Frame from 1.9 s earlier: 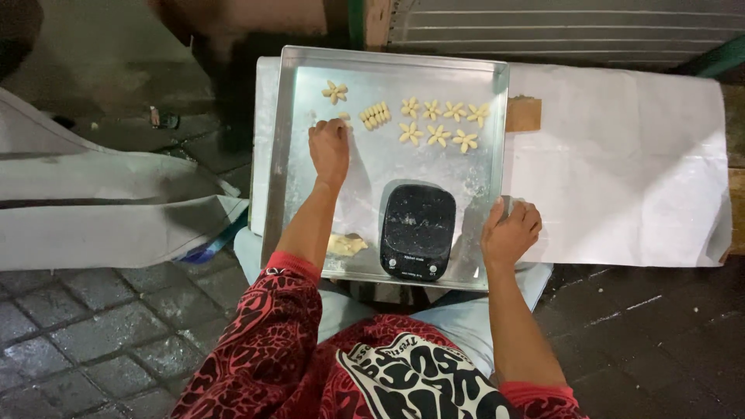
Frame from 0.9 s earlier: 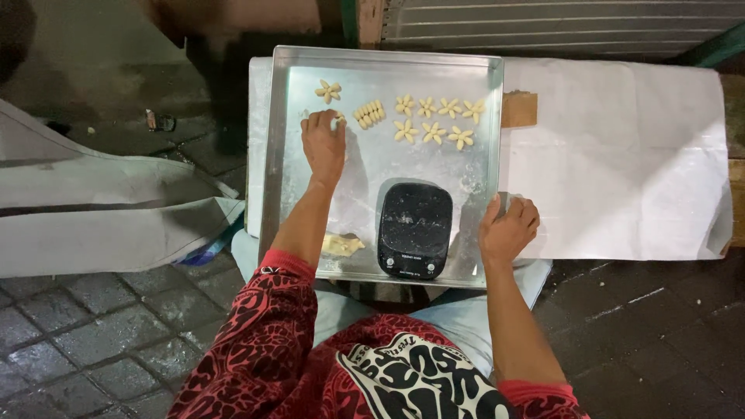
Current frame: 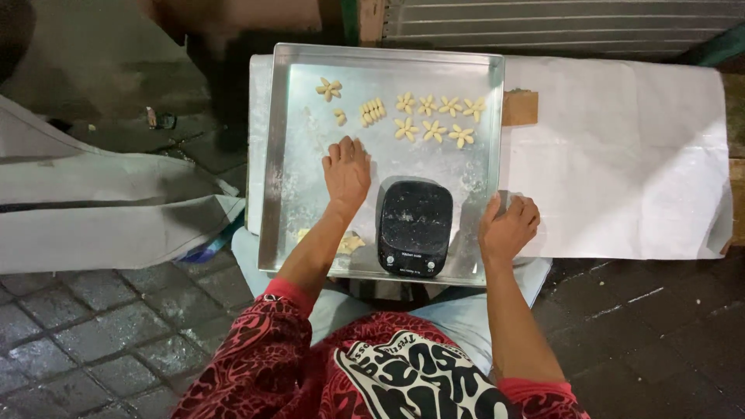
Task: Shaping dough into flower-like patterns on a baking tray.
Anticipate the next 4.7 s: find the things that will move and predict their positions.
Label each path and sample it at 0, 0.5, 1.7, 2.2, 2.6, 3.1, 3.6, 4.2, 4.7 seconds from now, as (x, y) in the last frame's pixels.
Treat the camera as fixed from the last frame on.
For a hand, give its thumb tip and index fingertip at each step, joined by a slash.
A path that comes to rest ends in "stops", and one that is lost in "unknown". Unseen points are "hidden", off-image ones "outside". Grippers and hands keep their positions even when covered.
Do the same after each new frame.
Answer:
left hand: (368, 159)/(358, 142) (368, 164)/(351, 141) (350, 114)/(347, 118) (347, 104)/(335, 94) (350, 105)/(336, 99) (360, 123)/(356, 111) (365, 135)/(358, 120) (384, 143)/(361, 121) (377, 152)/(363, 128)

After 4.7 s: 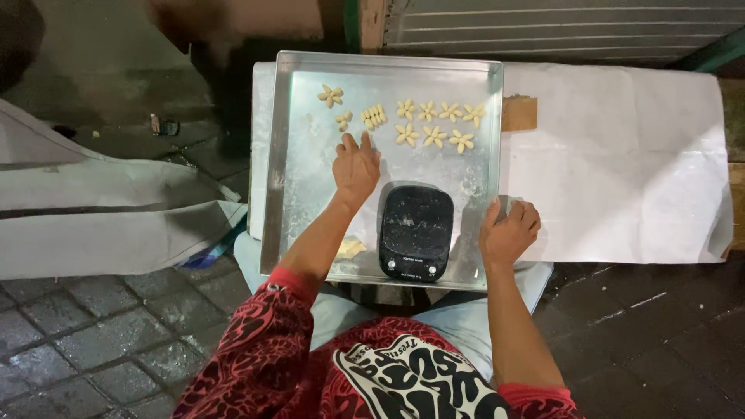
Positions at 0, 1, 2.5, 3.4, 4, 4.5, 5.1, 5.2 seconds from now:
small metal cutting blade: (504, 207) (505, 206) (367, 125) hidden hidden hidden hidden hidden
left hand: (378, 157)/(364, 133) (351, 139)/(357, 125) (286, 186)/(263, 175) stops
right hand: (494, 203)/(512, 202) (496, 202)/(514, 200) (361, 126)/(363, 121) (371, 122)/(372, 110) (362, 129)/(359, 127) (365, 165)/(359, 151) (361, 168)/(367, 142) (363, 173)/(363, 157)

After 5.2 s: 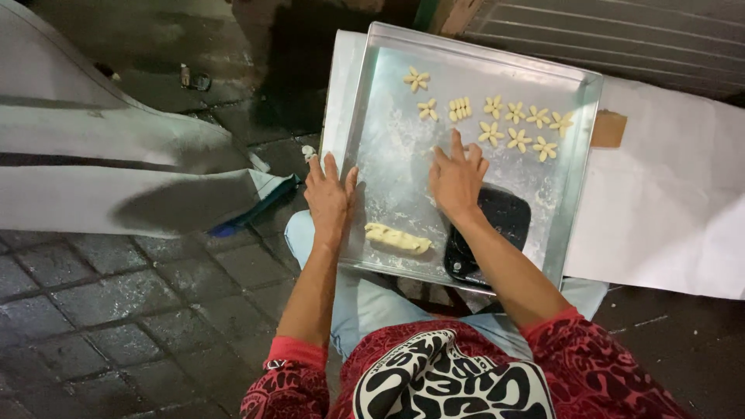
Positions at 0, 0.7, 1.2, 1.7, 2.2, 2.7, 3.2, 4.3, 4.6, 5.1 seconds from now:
right hand: (434, 169)/(436, 152) (440, 109)/(441, 102) (440, 107)/(439, 104) (439, 108)/(439, 103) (441, 107)/(441, 101) (441, 103)/(441, 94) (450, 102)/(445, 92) (441, 110)/(441, 105) (439, 110)/(440, 103) (445, 105)/(440, 100)

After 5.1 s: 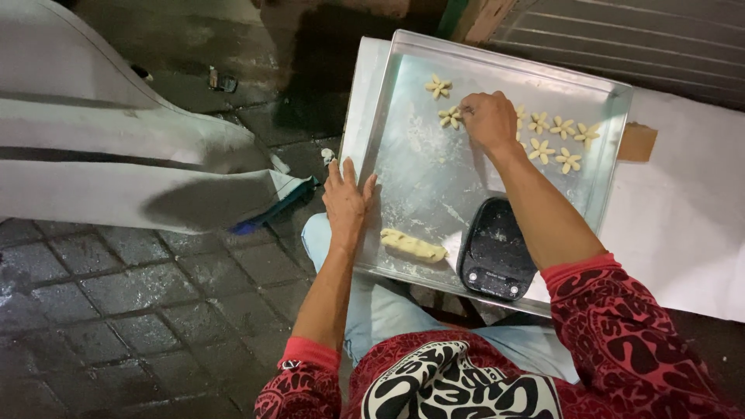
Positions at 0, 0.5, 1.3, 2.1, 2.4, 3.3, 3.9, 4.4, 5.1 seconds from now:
right hand: (467, 113)/(461, 108) (468, 115)/(463, 106) (463, 123)/(462, 111) (459, 125)/(461, 115) (462, 123)/(460, 119) (458, 128)/(457, 114) (458, 127)/(460, 116) (464, 126)/(462, 119) (450, 131)/(458, 124)

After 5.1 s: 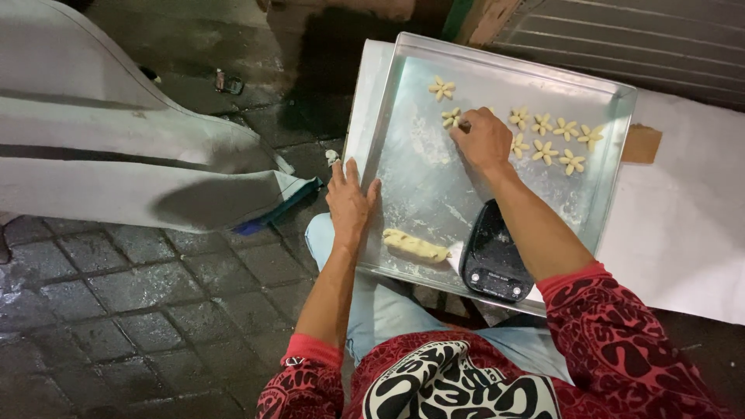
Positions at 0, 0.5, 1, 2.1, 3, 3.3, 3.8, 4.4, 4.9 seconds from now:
left hand: (377, 182)/(350, 159) (376, 181)/(350, 159) (376, 182)/(350, 159) (377, 183)/(351, 161) (376, 184)/(351, 161) (376, 185)/(350, 162) (456, 177)/(448, 140) (457, 167)/(449, 134) (457, 165)/(450, 129)

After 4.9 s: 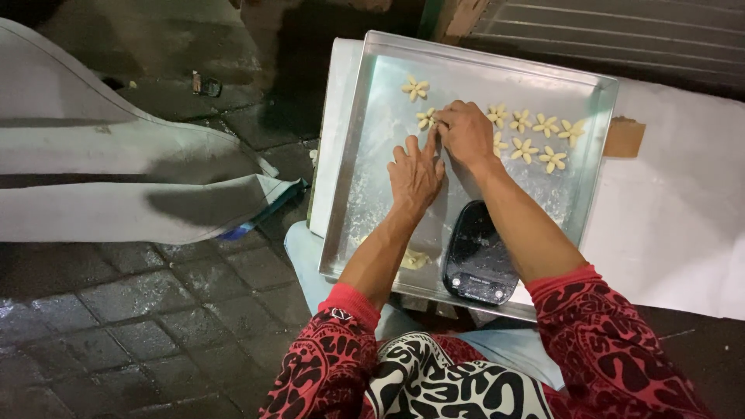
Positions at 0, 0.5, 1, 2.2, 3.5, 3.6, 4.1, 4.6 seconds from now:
small metal cutting blade: (441, 123) (440, 122) (445, 118) (432, 263) (423, 271) (426, 276) (440, 281) (444, 291)
left hand: (441, 164)/(432, 127) (441, 164)/(427, 126) (428, 184)/(407, 148) (412, 273)/(411, 253) (426, 286)/(430, 276) (430, 281)/(430, 273) (441, 284)/(442, 276) (445, 298)/(448, 287)
right hand: (440, 125)/(434, 116) (441, 121)/(437, 117) (441, 121)/(439, 117) (426, 265)/(426, 254) (437, 273)/(434, 264) (440, 271)/(427, 268) (452, 277)/(441, 272) (460, 282)/(447, 281)

